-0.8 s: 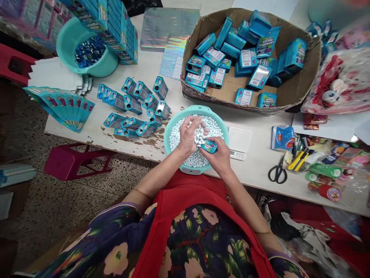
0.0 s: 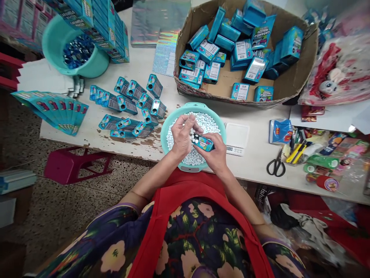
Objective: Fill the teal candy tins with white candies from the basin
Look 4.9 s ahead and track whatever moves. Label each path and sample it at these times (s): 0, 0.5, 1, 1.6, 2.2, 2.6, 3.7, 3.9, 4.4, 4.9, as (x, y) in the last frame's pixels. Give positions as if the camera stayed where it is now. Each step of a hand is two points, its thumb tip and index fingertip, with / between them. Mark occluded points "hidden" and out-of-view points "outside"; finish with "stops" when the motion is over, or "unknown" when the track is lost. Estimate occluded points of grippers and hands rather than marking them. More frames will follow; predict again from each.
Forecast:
teal candy tin: (204, 143) (205, 143) (216, 145) (212, 145) (206, 146) (205, 145) (209, 143) (208, 140) (244, 128) (241, 129)
left hand: (201, 117)/(201, 126) (199, 122)/(206, 133) (204, 123)/(204, 123) (202, 130)/(200, 135) (201, 125)/(200, 129) (204, 123)/(202, 130) (203, 116)/(204, 125) (194, 118)/(196, 125) (215, 140)/(208, 132) (206, 131)/(204, 131)
right hand: (202, 148)/(208, 140) (202, 150)/(208, 141) (216, 153)/(223, 144) (213, 152)/(218, 143) (206, 152)/(209, 145) (205, 152)/(209, 144) (210, 150)/(215, 141) (209, 150)/(215, 140) (248, 132)/(260, 126) (241, 78)/(243, 87)

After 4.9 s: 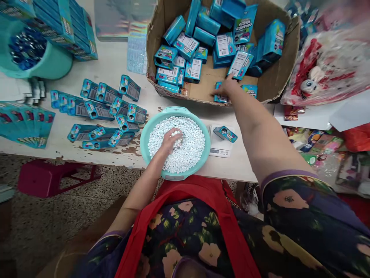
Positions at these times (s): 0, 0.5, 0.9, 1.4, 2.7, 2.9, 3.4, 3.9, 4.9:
teal candy tin: (239, 66) (241, 122) (203, 156) (216, 168) (187, 160) (185, 159) (185, 156) (182, 152) (192, 154)
left hand: (189, 138)/(188, 137) (179, 128)/(182, 133) (179, 129)/(181, 136) (176, 138)/(177, 141) (179, 137)/(181, 145) (176, 138)/(178, 142) (182, 135)/(180, 135) (182, 130)/(180, 132) (188, 124)/(190, 125)
right hand: (224, 78)/(227, 87) (254, 125)/(244, 104) (204, 160)/(208, 139) (231, 169)/(222, 162) (186, 163)/(190, 155) (185, 162)/(190, 154) (183, 161)/(190, 155) (181, 157)/(188, 151) (189, 162)/(198, 153)

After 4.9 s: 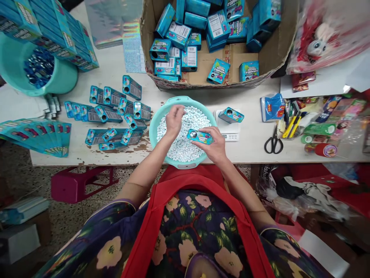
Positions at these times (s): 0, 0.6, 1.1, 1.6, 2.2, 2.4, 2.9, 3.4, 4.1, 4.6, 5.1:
teal candy tin: (199, 137) (207, 139) (195, 139) (195, 138) (193, 137) (193, 136) (195, 137) (196, 136) (242, 155) (245, 153) (245, 154)
left hand: (191, 111)/(192, 112) (194, 126)/(192, 132) (185, 122)/(185, 127) (187, 113)/(188, 124) (184, 112)/(190, 126) (183, 116)/(187, 127) (190, 114)/(189, 122) (193, 113)/(190, 120) (229, 120)/(232, 119) (231, 115)/(237, 113) (223, 111)/(226, 110)
right hand: (198, 146)/(205, 136) (206, 146)/(213, 137) (191, 146)/(197, 138) (193, 144)/(198, 137) (192, 143)/(197, 137) (192, 142)/(197, 135) (195, 142)/(200, 135) (194, 144)/(201, 135) (245, 160)/(253, 155) (249, 158)/(256, 153) (249, 159)/(256, 154)

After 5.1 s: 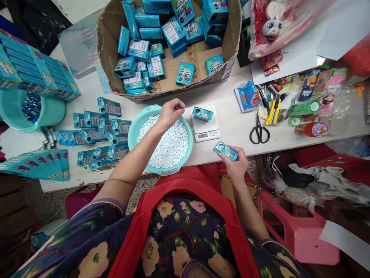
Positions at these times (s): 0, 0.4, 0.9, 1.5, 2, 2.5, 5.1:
teal candy tin: (202, 114) (206, 115) (173, 128) (180, 147) (187, 142) (111, 165) hidden
teal candy tin: (226, 151) (225, 150) (212, 120) (212, 120) (212, 120) (208, 121) hidden
bunch of upright teal candy tins: (91, 140) (91, 140) (91, 140) (91, 140) (91, 140) (91, 140) (71, 165)
left hand: (190, 114)/(193, 112) (206, 121)/(211, 111) (180, 137)/(176, 124) (157, 132)/(166, 134) (162, 137)/(166, 133) (124, 168)/(109, 164) (109, 162)/(89, 173)
right hand: (226, 156)/(235, 150) (225, 154)/(234, 149) (209, 126)/(224, 113) (184, 154)/(190, 142) (188, 151)/(196, 139) (191, 134)/(200, 121) (102, 158)/(82, 135)

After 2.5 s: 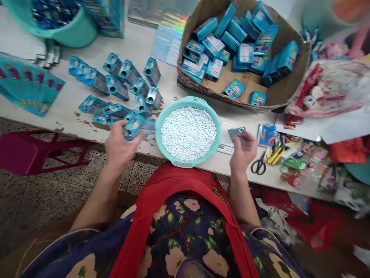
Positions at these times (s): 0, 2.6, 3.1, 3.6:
bunch of upright teal candy tins: (106, 91) (71, 99) (55, 89) (55, 89)
trio of teal candy tins: (149, 86) (149, 86) (149, 86) (132, 78)
left hand: (152, 137)/(139, 126) (114, 119)/(82, 119) (125, 122)/(104, 118) (131, 84)/(113, 61)
right hand: (241, 142)/(250, 135) (110, 111)/(100, 75) (162, 87)/(168, 57) (149, 95)/(147, 64)

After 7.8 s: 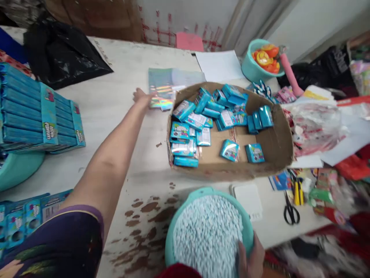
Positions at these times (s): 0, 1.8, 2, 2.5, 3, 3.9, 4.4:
teal candy tin: (230, 150) (272, 231) (258, 232) (274, 236) (282, 241) (238, 250) (236, 247)
teal basin of white candies: (209, 236) (216, 249) stops
left hand: (162, 99)/(148, 91) (217, 223)/(216, 223) (215, 224)/(217, 222) (221, 230)/(221, 232) (221, 228)/(221, 230) (258, 260)/(245, 251) (252, 249)/(244, 248)
right hand: (250, 245)/(259, 232) (316, 246)/(288, 230) (290, 242)/(273, 233) (297, 257)/(291, 240) (302, 260)/(299, 241) (248, 274)/(248, 256) (246, 268)/(247, 250)

